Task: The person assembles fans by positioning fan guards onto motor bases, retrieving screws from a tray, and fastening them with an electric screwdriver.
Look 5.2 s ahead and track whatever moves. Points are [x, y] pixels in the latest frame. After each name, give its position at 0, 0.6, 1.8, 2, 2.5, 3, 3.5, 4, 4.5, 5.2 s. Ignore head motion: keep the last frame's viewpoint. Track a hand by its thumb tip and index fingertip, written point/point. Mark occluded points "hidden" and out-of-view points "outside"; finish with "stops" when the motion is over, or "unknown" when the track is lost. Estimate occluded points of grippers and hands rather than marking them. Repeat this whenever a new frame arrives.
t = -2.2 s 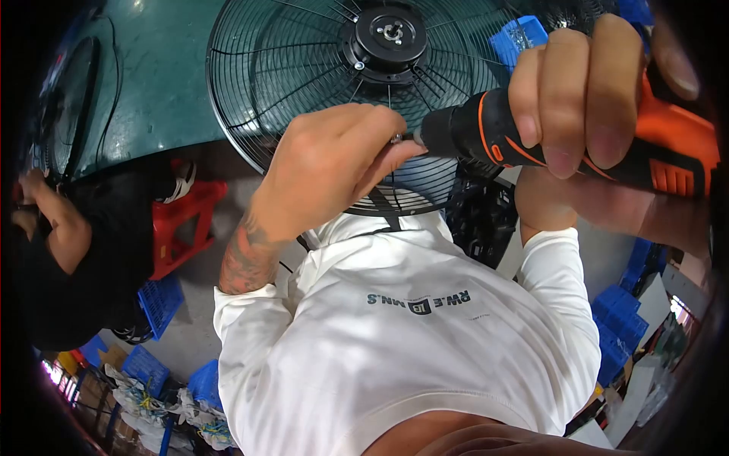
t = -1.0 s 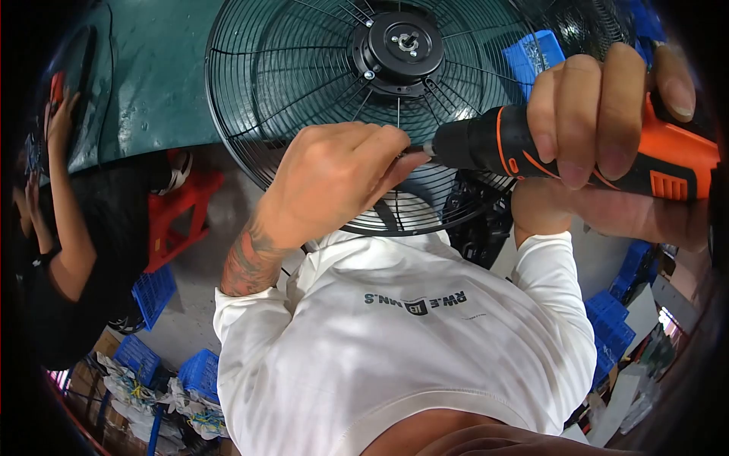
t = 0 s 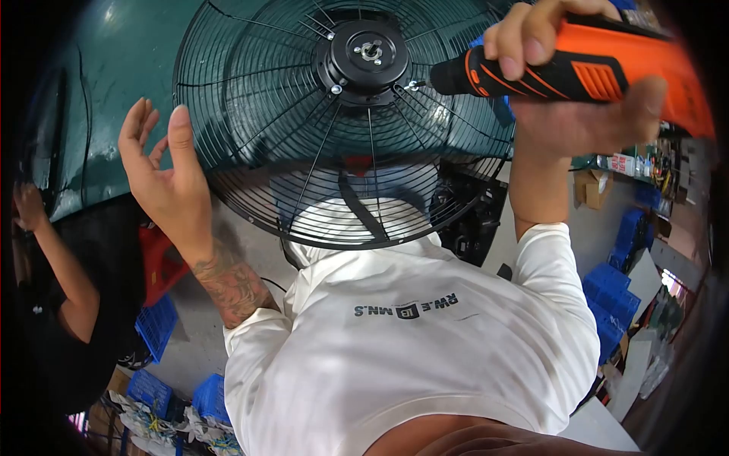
orange and black electric screwdriver: [569, 66] [536, 47] outside outside outside outside outside outside outside outside
black wire fan guard with attached motor: [362, 74] [361, 68] [373, 69] [381, 69] [387, 71] [386, 72] [380, 78] [393, 67] [365, 54] [304, 42]
silver screw: [410, 87] [382, 68] [394, 96] [385, 101] [373, 103] [363, 106] [362, 105] [373, 102] [393, 90] hidden
left hand: [184, 108]/[149, 100] [190, 98]/[194, 78] [200, 93]/[200, 65] [201, 95]/[195, 64] [204, 94]/[196, 62] [209, 95]/[195, 60] [208, 98]/[192, 65] [212, 96]/[194, 64] [194, 115]/[191, 78] [201, 120]/[195, 79]
right hand: [685, 126]/[583, 3] [600, 78]/outside outside outside outside outside outside outside outside outside

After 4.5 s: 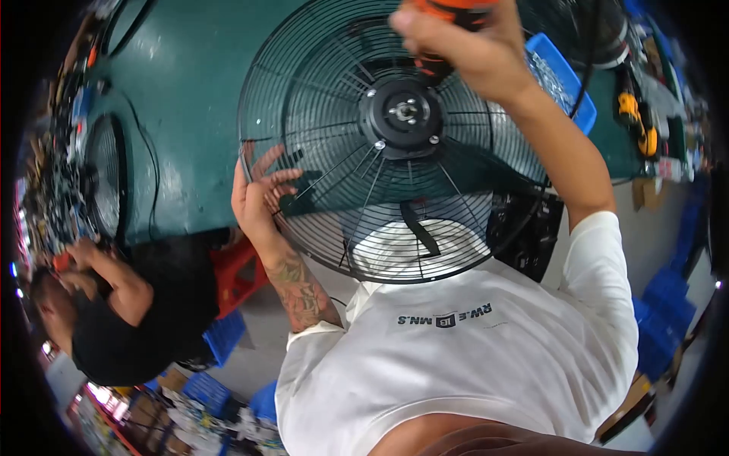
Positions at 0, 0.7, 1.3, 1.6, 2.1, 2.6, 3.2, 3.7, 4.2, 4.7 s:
orange and black electric screwdriver: [450, 17] [332, 95] [344, 113] [331, 133] [361, 118] [654, 180] [638, 215] [620, 131] [607, 134] [607, 134]
black wire fan guard with attached motor: [399, 128] [307, 142] [296, 155] [283, 167] [295, 171] [151, 84] [139, 26] hidden hidden hidden
left hand: [262, 178]/[252, 142] [269, 181]/[256, 144] [268, 179]/[254, 144] [268, 181]/[255, 145] [279, 193]/[284, 154] [169, 166]/[164, 150] [236, 21]/[254, 21] [496, 179]/[507, 150] [503, 190]/[517, 163] [504, 188]/[516, 161]
right hand: [398, 25]/outside [326, 132]/[314, 53] [334, 148]/[326, 76] [306, 176]/[319, 73] [331, 178]/[312, 83] [696, 190]/[685, 140] [650, 228]/[642, 211] [628, 148]/[611, 137] [495, 254]/[495, 257] [473, 238]/[471, 244]

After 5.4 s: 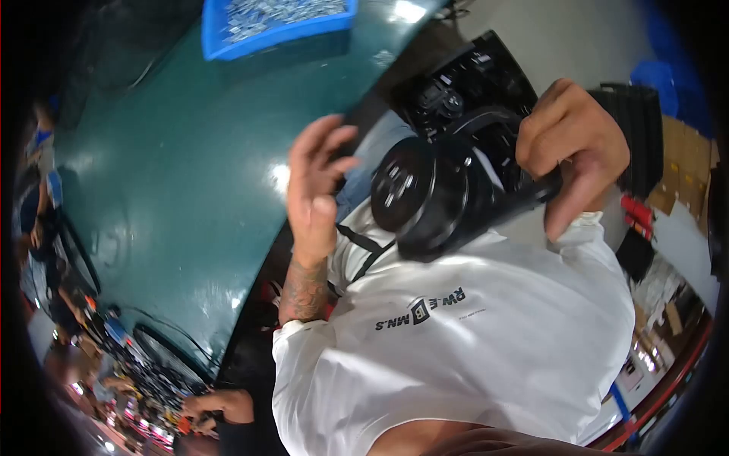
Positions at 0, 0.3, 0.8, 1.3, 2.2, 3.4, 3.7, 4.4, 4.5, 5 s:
black fan motor base with handle: [439, 194] [257, 246] [229, 205] [232, 200] [222, 198] [206, 191] [215, 194] stops
black wire fan guard: hidden hidden hidden hidden hidden hidden [90, 222] [211, 181] [218, 178] [236, 178]
left hand: [324, 189]/[326, 127] [265, 299]/[221, 212] [275, 217]/[202, 233] [274, 223]/[202, 235] [258, 223]/[194, 233] [243, 224]/[187, 232] [146, 333]/[137, 289] [206, 341]/[188, 288] [209, 339]/[192, 286] [228, 339]/[212, 284]
right hand: [527, 213]/[535, 162] [289, 207]/[266, 176] [232, 236]/[178, 198] [247, 232]/[186, 208] [216, 228]/[155, 170] [74, 164]/[64, 147] [131, 215]/[111, 233] [225, 99]/[204, 56] [245, 99]/[215, 62] [273, 111]/[246, 65]

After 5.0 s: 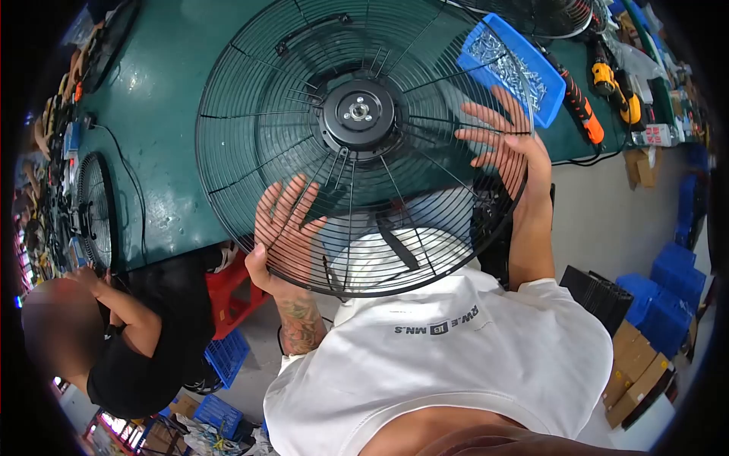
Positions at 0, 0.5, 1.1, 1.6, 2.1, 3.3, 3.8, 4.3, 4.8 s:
orange and black electric screwdriver: [579, 103] [579, 103] [579, 103] [579, 103] [579, 103] [593, 106] [597, 111] stops
black wire fan guard: [361, 128] [361, 145] [357, 148] [359, 142] [358, 145] [374, 138] stops
left hand: [258, 246]/[279, 183] [257, 245]/[279, 190] [250, 236]/[274, 186] [250, 233]/[275, 186] [181, 241]/[209, 196] [532, 47]/[531, 33] [530, 106]/[535, 97] [557, 75]/[550, 85] [551, 73]/[542, 81]
right hand: [511, 137]/[495, 90] [498, 173]/[493, 123] [499, 170]/[494, 129] [524, 161]/[494, 133] [588, 139]/[556, 131] [605, 116]/[585, 110] [608, 123]/[592, 115] stops

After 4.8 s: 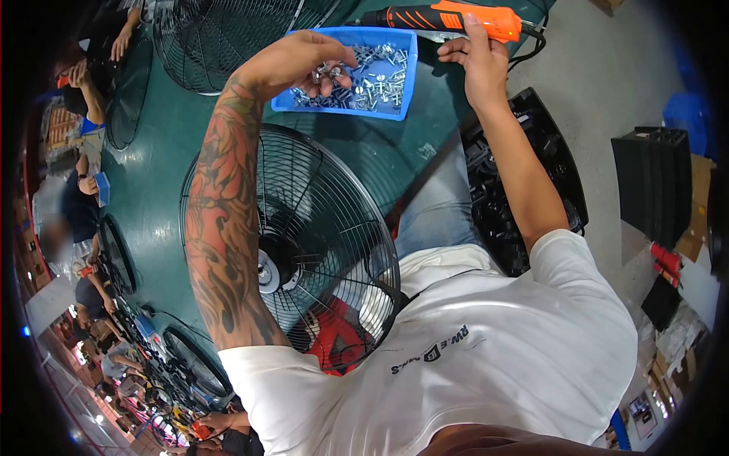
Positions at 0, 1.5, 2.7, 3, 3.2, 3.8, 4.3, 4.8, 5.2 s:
orange and black electric screwdriver: [447, 19] [562, 13] [228, 384] [225, 386] [222, 382] [174, 266] [171, 246] [180, 259] [160, 260]
black wire fan guard: [289, 251] [289, 251] [289, 251] [289, 251] [289, 251] [289, 251] [310, 243] stops
silver screw: hidden hidden [275, 314] [282, 315] [283, 315] [218, 301] [189, 288] [187, 288] [192, 295]
left hand: [345, 56]/[354, 67] [275, 103]/[307, 140] [285, 313]/[285, 310] [293, 316]/[278, 315] [290, 314]/[275, 313] [228, 336]/[204, 322] [223, 310]/[222, 303] stops
right hand: [473, 17]/[453, 20] [629, 7]/outside outside/[144, 408] outside/[147, 406] [199, 452]/[138, 394] [79, 272]/[92, 260] [116, 262]/[136, 257] [134, 288]/[143, 267] [154, 308]/[158, 283]

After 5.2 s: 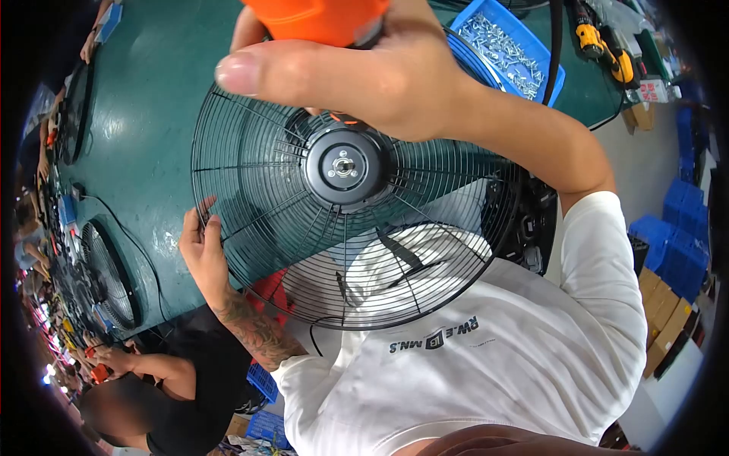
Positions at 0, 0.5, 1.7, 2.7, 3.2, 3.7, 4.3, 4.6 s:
orange and black electric screwdriver: [325, 28] [325, 72] [314, 99] [337, 104] [318, 91] [417, 148] [315, 354] [231, 305]
black fan motor base with handle: [346, 166] [326, 172] [337, 169] [348, 165] [349, 163] [317, 190] stops
black wire fan guard: [351, 173] [357, 167] [360, 170] [356, 170] [352, 168] [324, 194] stops
silver screw: [336, 130] [274, 159] [272, 156] [281, 151] [271, 162] hidden hidden hidden
silver screw: hidden hidden hidden hidden hidden [273, 247] [298, 259] hidden
left hand: [213, 220]/[213, 201] [215, 223]/[215, 206] [215, 216]/[216, 198] [214, 212]/[214, 193] [212, 210]/[213, 191] [275, 250]/[265, 239] [318, 262]/[295, 259] [251, 262]/[212, 241]
right hand: [236, 92]/[270, 60] [366, 40]/[283, 35] [445, 140]/[275, 82] [499, 193]/[290, 105] [360, 56]/[289, 59] unknown

